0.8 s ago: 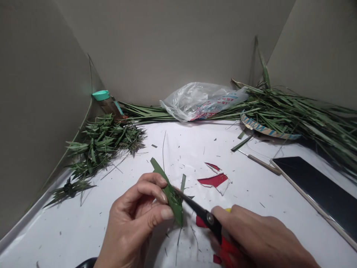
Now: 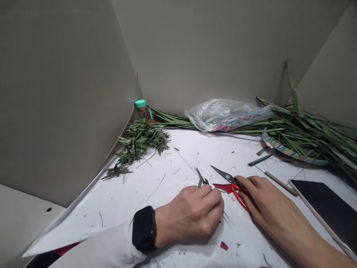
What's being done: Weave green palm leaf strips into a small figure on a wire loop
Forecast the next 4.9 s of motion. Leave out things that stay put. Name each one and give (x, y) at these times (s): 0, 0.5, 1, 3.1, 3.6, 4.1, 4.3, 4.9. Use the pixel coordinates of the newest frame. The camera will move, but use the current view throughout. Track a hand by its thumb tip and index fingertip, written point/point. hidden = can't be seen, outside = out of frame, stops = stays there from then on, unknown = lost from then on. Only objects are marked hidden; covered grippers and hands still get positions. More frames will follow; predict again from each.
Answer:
woven green palm leaf figure: (202, 182) (241, 182) (243, 178) hidden hidden hidden hidden (243, 189)
scissors with red and yellow handles: (235, 184) (244, 184) stops
left hand: (219, 206)/(222, 207) (227, 176)/(237, 181) (256, 172)/(244, 182) (238, 193)/(237, 181) (238, 192)/(238, 179) (250, 201)/(243, 189) (234, 178)/(236, 179) (244, 204)/(248, 184)
right hand: (242, 190)/(234, 184) (242, 190)/(234, 179) (265, 182)/(255, 179) unknown

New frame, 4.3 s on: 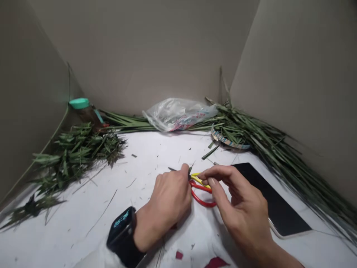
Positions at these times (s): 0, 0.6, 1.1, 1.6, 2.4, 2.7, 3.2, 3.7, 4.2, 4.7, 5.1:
woven green palm leaf figure: hidden (189, 193) (180, 210) (182, 211) (180, 205) (181, 202) (178, 208) (180, 209) (180, 213) (180, 220) (181, 227)
left hand: (187, 179)/(189, 179) (189, 210)/(194, 185) (182, 203)/(190, 185) (179, 205)/(185, 179) (179, 212)/(183, 193) (173, 204)/(180, 203) (178, 199)/(180, 210) (180, 201)/(177, 213) (181, 212)/(177, 217) (184, 219)/(187, 202) (191, 234)/(187, 220)
right hand: (212, 178)/(205, 176) (190, 199)/(194, 206) (190, 202)/(190, 208) (183, 203)/(189, 205) (179, 209)/(182, 212) (184, 202)/(181, 209) (187, 205)/(190, 221) (184, 209)/(184, 220) (182, 213)/(185, 216) (182, 225)/(188, 224) (180, 241)/(188, 221)

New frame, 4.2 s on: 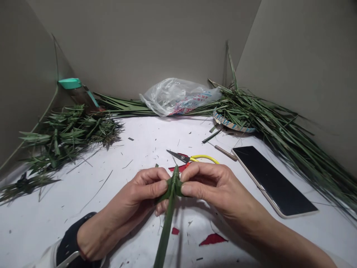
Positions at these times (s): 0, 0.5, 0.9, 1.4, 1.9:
woven green palm leaf figure: (174, 187) (173, 194) (174, 201) (174, 193) (175, 183)
left hand: (174, 186)/(171, 191) (178, 194)/(183, 177) (185, 208)/(181, 194) (181, 194)/(184, 179) (180, 184)/(177, 181)
right hand: (176, 186)/(179, 189) (175, 198)/(182, 198) (172, 214)/(183, 195) (172, 196)/(179, 192) (179, 187)/(169, 191)

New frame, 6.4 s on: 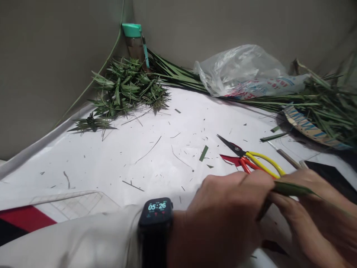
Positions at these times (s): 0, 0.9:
woven green palm leaf figure: (286, 190) (279, 180)
left hand: (268, 205)/(258, 216) (273, 180)/(262, 198)
right hand: (273, 198)/(262, 199) (310, 154)/(295, 167)

